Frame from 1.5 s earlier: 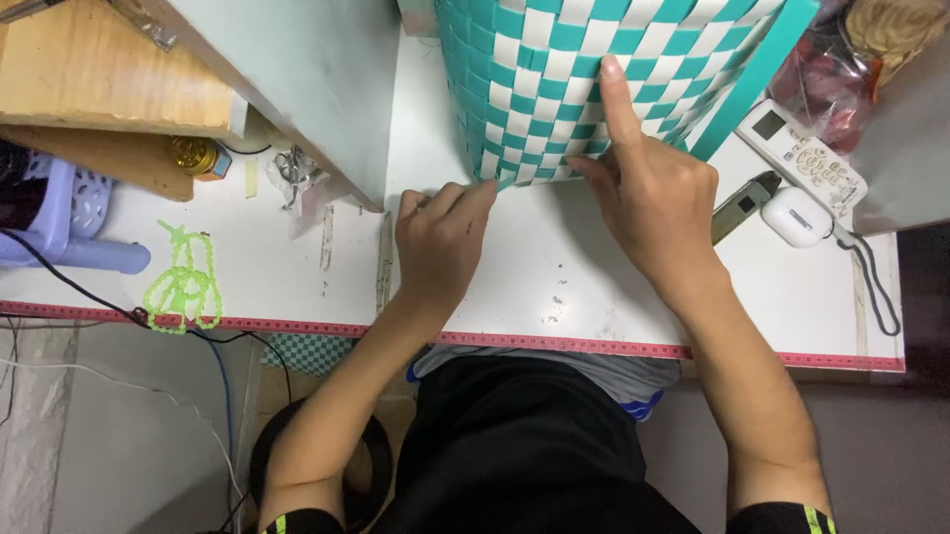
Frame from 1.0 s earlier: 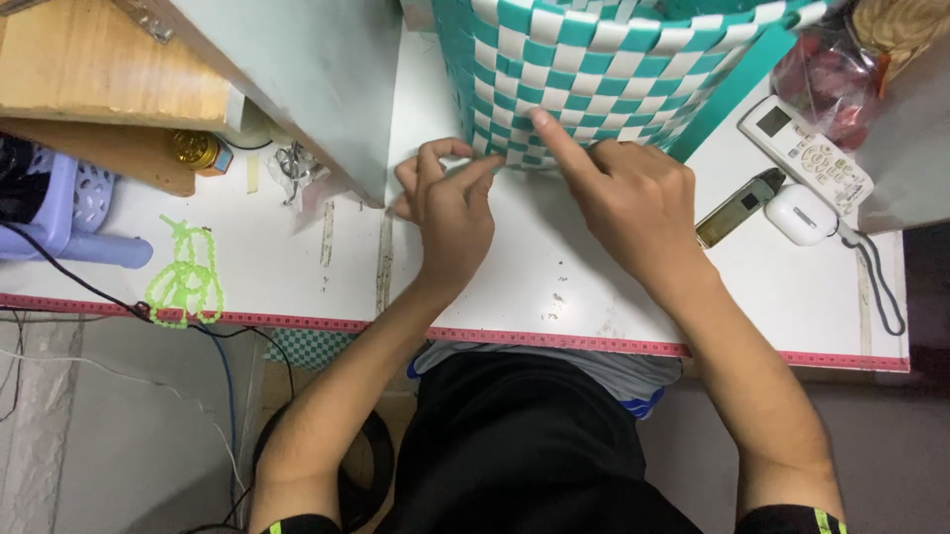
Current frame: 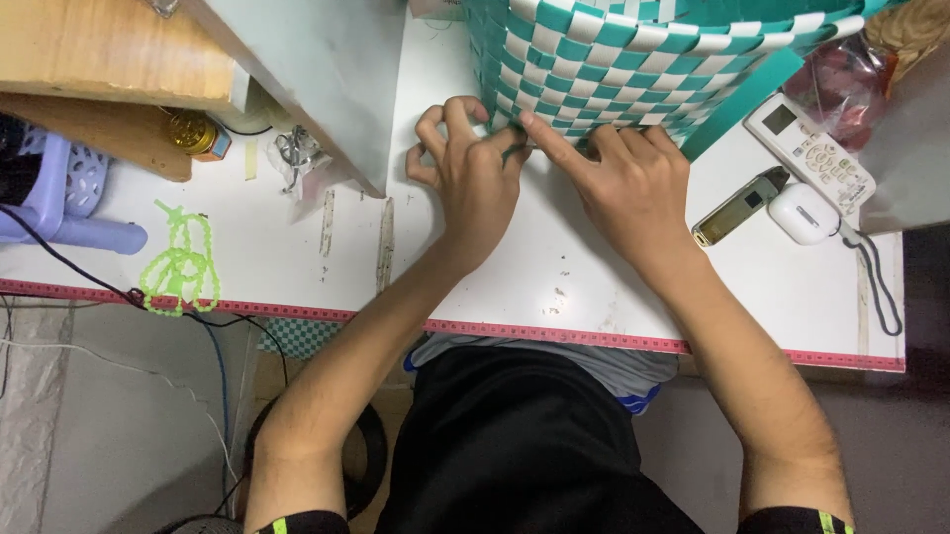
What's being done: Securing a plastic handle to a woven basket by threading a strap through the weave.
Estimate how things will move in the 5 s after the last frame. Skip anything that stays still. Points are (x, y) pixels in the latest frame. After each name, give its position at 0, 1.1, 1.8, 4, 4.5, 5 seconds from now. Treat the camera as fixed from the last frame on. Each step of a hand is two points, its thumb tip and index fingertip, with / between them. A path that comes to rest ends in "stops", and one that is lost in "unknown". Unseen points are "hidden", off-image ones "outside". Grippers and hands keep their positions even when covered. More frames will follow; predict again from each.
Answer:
teal and white woven basket: (631, 68) (618, 69) (640, 67) hidden (695, 68) (670, 65)
teal plastic strap: (735, 107) (714, 105) (667, 191) (659, 208) (675, 168) (669, 147)
right hand: (603, 126)/(528, 112) (576, 173)/(552, 164) (538, 175)/(547, 160) (630, 247)/(638, 226) (618, 181)/(613, 195) (624, 182)/(619, 185)

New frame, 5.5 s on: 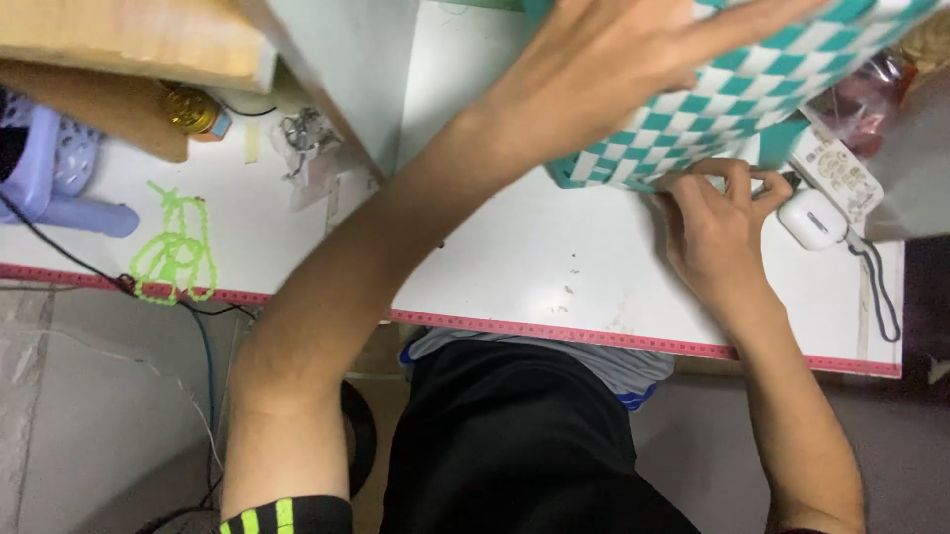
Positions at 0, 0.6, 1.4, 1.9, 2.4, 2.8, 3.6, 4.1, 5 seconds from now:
teal and white woven basket: (698, 82) (683, 82) (684, 80) (679, 82) (677, 81) (690, 68) (705, 62) (711, 66) (716, 68)
teal plastic strap: (668, 185) (666, 194) (594, 181) (589, 184) (594, 186) (595, 172) (597, 209) (600, 212) (584, 212)
left hand: (657, 35)/outside (612, 192)/(603, 196) (566, 256)/(602, 264) (512, 203)/(537, 189) (559, 178)/(579, 179) (567, 171)/(602, 142) (605, 141)/(593, 140) (607, 149)/(592, 149) (598, 162)/(595, 155)
right hand: (674, 186)/(668, 200) (635, 213)/(630, 213) (648, 190)/(687, 149) (642, 130)/(869, 24) (642, 126)/(857, 30) (633, 126)/(778, 26) (641, 183)/(640, 171) (644, 173)/(647, 175) (607, 160)/(607, 165)

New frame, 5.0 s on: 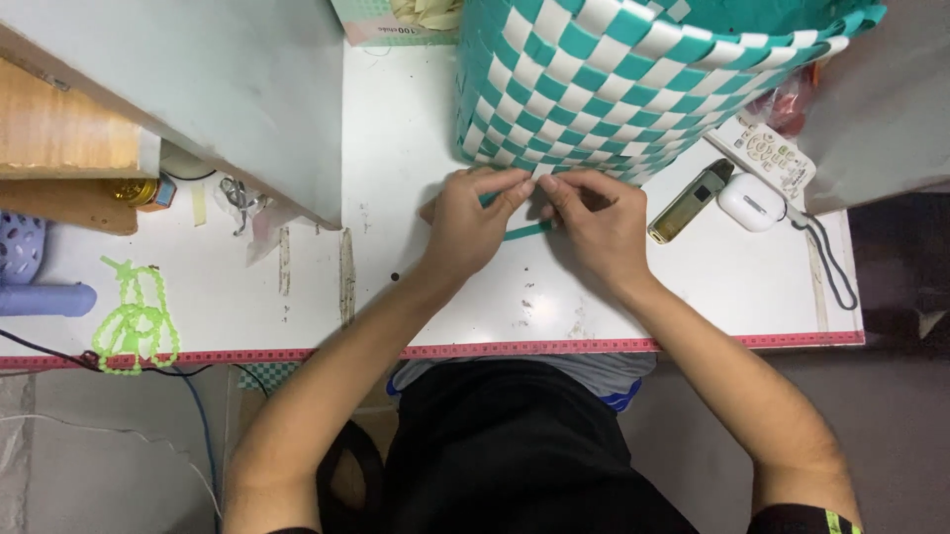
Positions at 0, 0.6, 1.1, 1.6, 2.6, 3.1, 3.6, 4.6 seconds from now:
teal and white woven basket: (623, 80) (609, 80) (594, 81) (591, 91) (583, 83) (593, 79) (601, 81) (635, 92)
teal plastic strap: (527, 230) (497, 225) (625, 199) (600, 241) (521, 234) (572, 311) (575, 306) (565, 306)
right hand: (539, 178)/(541, 182) (584, 190)/(579, 200) (698, 223)/(696, 240) (661, 266)/(663, 274) (572, 216)/(549, 194) (551, 242)/(546, 187) (564, 231)/(537, 173) (584, 215)/(562, 190)

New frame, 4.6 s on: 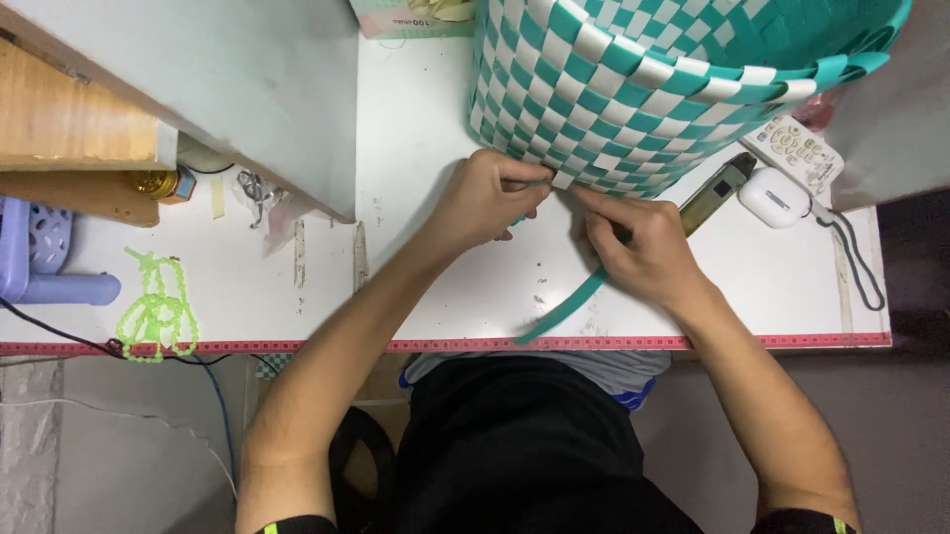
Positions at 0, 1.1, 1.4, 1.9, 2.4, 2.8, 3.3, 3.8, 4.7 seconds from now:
teal and white woven basket: (646, 86) (617, 81) (625, 79) (605, 80) (595, 81) (589, 79) (554, 82) (554, 82) (531, 82)
teal plastic strap: (572, 304) (568, 283) (536, 231) (643, 212) (644, 200) (621, 222) (494, 289) (553, 235) (526, 257)
left hand: (545, 191)/(553, 171) (554, 181)/(539, 184) (626, 110)/outside (589, 81)/outside (628, 174)/(634, 145) (622, 220)/(584, 204) (565, 281)/(538, 234) (543, 245)/(544, 247) (531, 196)/(538, 193)
right hand: (592, 212)/(570, 186) (585, 196)/(576, 200) (604, 206)/(599, 207) (702, 233)/(697, 239) (713, 220)/(710, 231) (685, 225)/(646, 221) (553, 262)/(547, 202) (535, 204)/(547, 184) (552, 202)/(553, 188)

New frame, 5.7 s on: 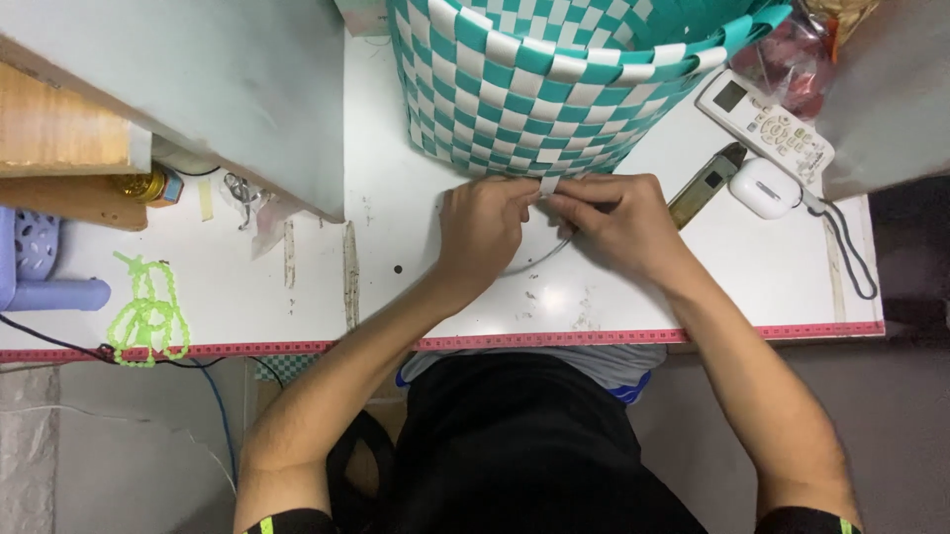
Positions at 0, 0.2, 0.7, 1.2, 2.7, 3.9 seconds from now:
teal and white woven basket: (549, 80) (550, 77) (535, 80) (506, 84) (485, 77) (464, 87)
teal plastic strap: (543, 257) (539, 246) (535, 240) (586, 203) (560, 208) (525, 207)
left hand: (518, 190)/(540, 190) (527, 192)/(540, 201) (563, 124)/(561, 122) (550, 79)/outside (550, 184)/(541, 199) (522, 212)/(522, 205)
right hand: (545, 203)/(539, 186) (538, 200)/(539, 188) (550, 191)/(552, 199) (650, 216)/(645, 224) (540, 205)/(538, 190) (540, 196)/(539, 190)

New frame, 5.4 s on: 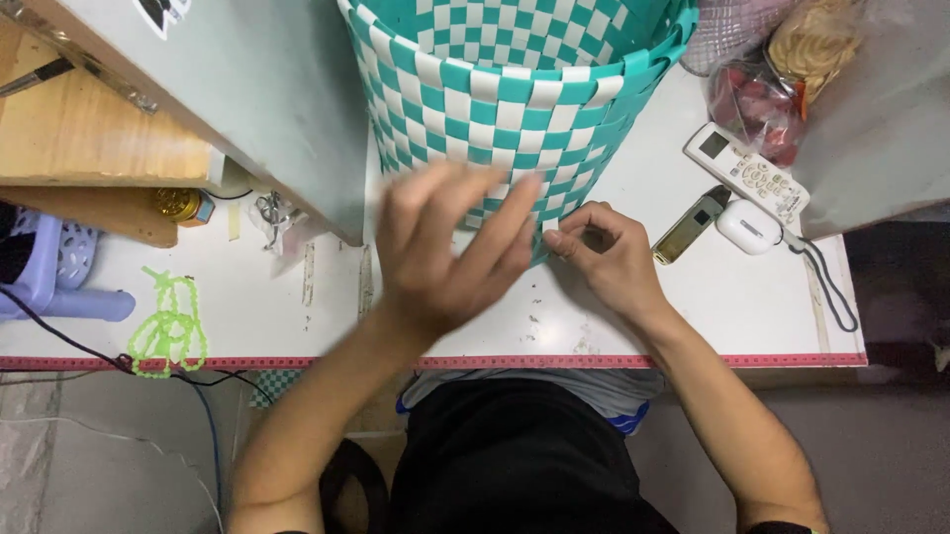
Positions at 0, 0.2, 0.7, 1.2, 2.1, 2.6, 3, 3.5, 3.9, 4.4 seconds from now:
teal and white woven basket: (508, 104) (512, 102) (488, 106) (484, 106) (477, 108) (475, 115) (486, 116) (476, 122) (481, 125) (514, 128)
teal plastic strap: (537, 252) (503, 279) (555, 236) (571, 230) (552, 243) (538, 252) (526, 262) (517, 278) (504, 280) (495, 289)
left hand: (538, 214)/(538, 175) (590, 158)/(591, 23) (532, 58)/(523, 18) (577, 223)/(539, 224) (547, 223)/(504, 241) (533, 235)/(496, 254) (533, 219)/(508, 239) (514, 234)/(520, 241) (504, 243)/(491, 241) (504, 246)/(490, 254)
right hand: (547, 235)/(557, 239) (546, 237)/(561, 245) (604, 235)/(607, 242) (597, 230)/(600, 237) (533, 245)/(528, 242) (542, 240)/(536, 245) (543, 238)/(537, 240) (525, 261)/(516, 236) (521, 270)/(505, 238) (529, 261)/(519, 243)

